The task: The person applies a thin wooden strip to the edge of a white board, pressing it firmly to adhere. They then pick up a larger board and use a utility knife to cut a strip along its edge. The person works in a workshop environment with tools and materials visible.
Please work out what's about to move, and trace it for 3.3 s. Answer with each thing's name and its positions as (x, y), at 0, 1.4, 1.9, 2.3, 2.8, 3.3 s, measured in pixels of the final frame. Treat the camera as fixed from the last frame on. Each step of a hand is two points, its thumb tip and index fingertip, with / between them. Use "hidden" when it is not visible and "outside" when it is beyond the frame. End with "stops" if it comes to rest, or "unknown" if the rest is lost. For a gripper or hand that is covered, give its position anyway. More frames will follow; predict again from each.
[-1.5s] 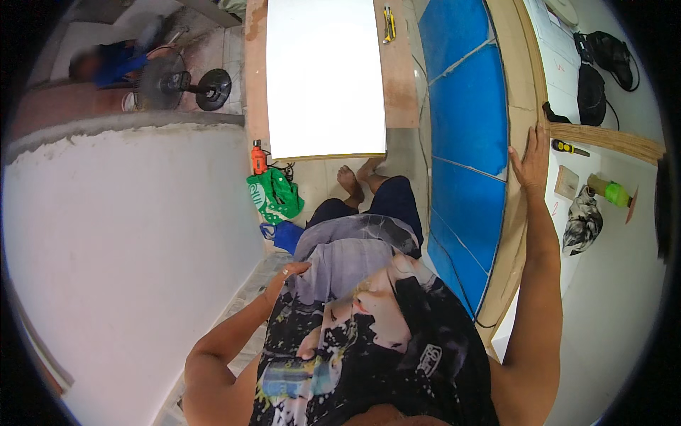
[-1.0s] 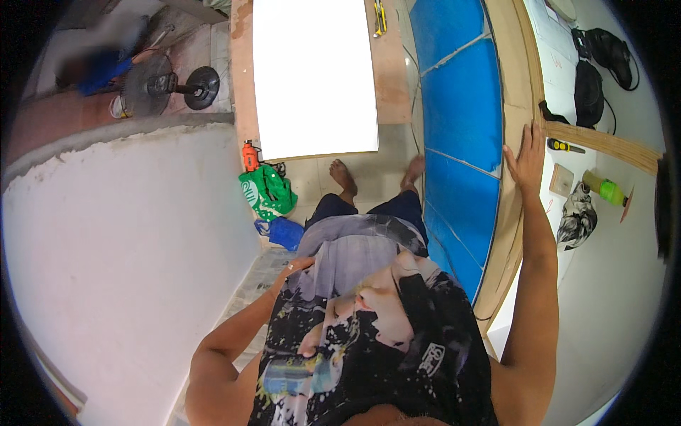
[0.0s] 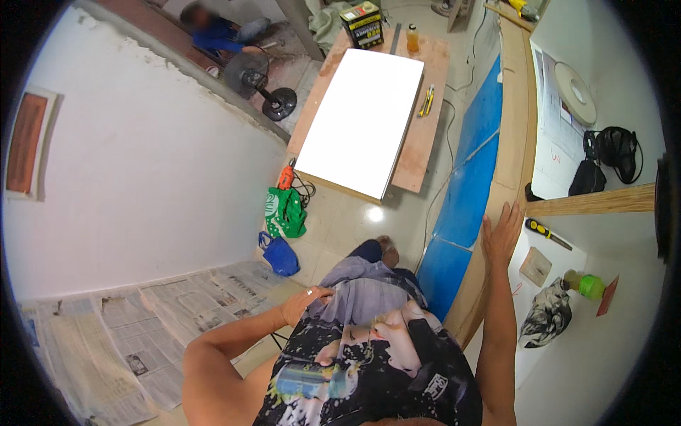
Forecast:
left hand: (322, 319)/(329, 295) (320, 321)/(336, 287) (289, 287)/(294, 259) (266, 262)/(276, 236) (253, 258)/(267, 232) (256, 259)/(263, 233)

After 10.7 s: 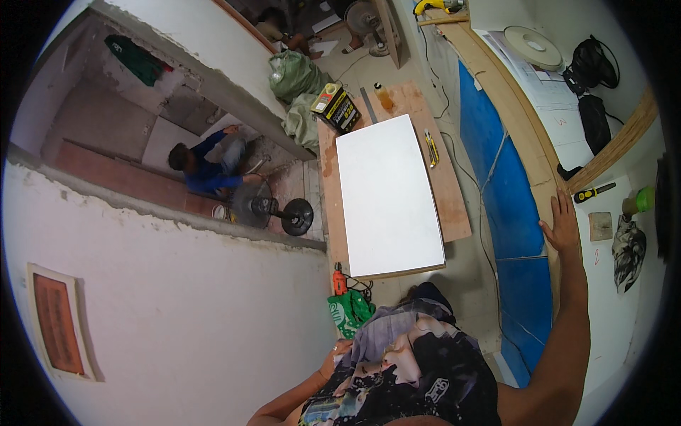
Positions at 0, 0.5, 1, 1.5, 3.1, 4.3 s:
right hand: (542, 221)/(556, 196) (542, 221)/(557, 197) (543, 220)/(558, 195) (420, 351)/(419, 351) (434, 337)/(436, 346) (432, 249)/(448, 249)

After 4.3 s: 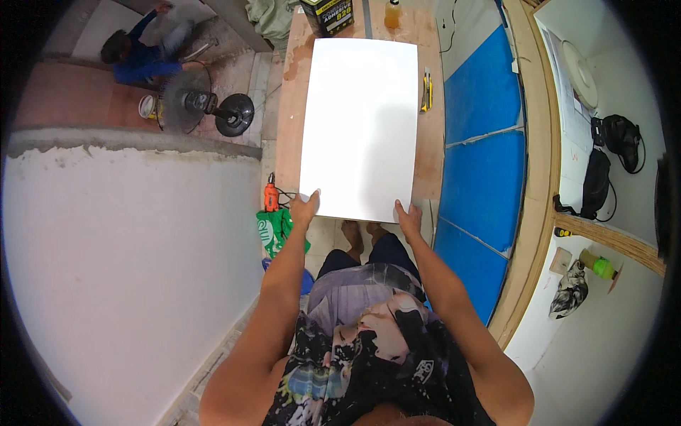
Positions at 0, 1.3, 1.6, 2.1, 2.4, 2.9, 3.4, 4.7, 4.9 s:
left hand: (318, 193)/(300, 194) (306, 194)/(296, 201) (306, 198)/(293, 204) (312, 205)/(306, 198) (325, 205)/(304, 189) (362, 240)/(361, 229) (334, 215)/(329, 194) (257, 195)/(253, 207) (239, 207)/(234, 211)
right hand: (395, 201)/(408, 203) (405, 201)/(417, 206) (402, 209)/(419, 208) (400, 212)/(406, 208) (396, 215)/(415, 203) (374, 231)/(384, 210) (394, 243)/(405, 225) (399, 230)/(415, 217) (436, 244)/(445, 246)

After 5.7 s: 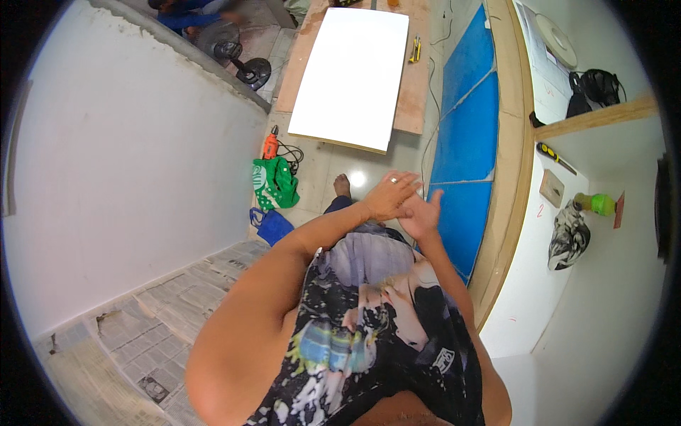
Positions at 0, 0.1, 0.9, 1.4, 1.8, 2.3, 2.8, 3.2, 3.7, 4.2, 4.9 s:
left hand: (414, 213)/(419, 181) (392, 189)/(382, 167) (403, 147)/(407, 154) (449, 211)/(479, 198) (527, 112)/(532, 102) unknown
right hand: (440, 190)/(404, 180) (451, 196)/(411, 187) (450, 243)/(432, 238) (473, 199)/(467, 175) (530, 215)/(523, 207) (516, 236)/(513, 238) (513, 235)/(514, 241) (514, 239)/(515, 244) (506, 230)/(508, 239) (516, 231)/(516, 241) (516, 239)/(514, 241)

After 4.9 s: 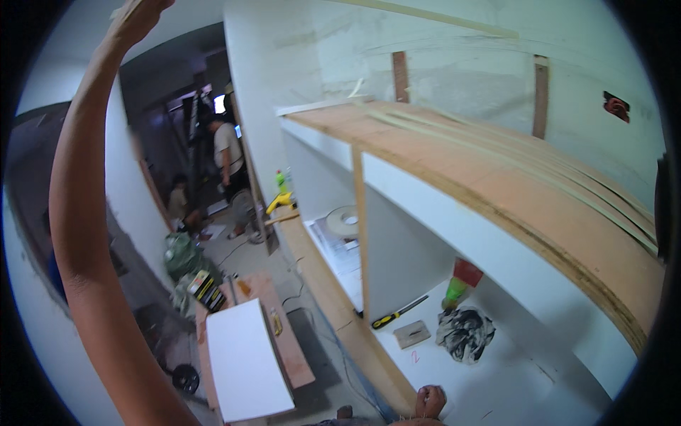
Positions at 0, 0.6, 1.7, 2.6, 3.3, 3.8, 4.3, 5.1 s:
thin pale edge banding strip: (388, 7) (83, 200) outside (218, 408) (224, 407) (230, 411) (227, 410) (254, 380)
left hand: outside (18, 233)/(18, 219) outside outside outside outside outside outside
right hand: (423, 391)/(425, 392) (369, 391)/(373, 388) (278, 403)/(273, 417) (226, 353)/(216, 362) (221, 350)/(213, 360) (215, 364)/(214, 364) (221, 366)/(220, 361) (262, 408)/(264, 410)

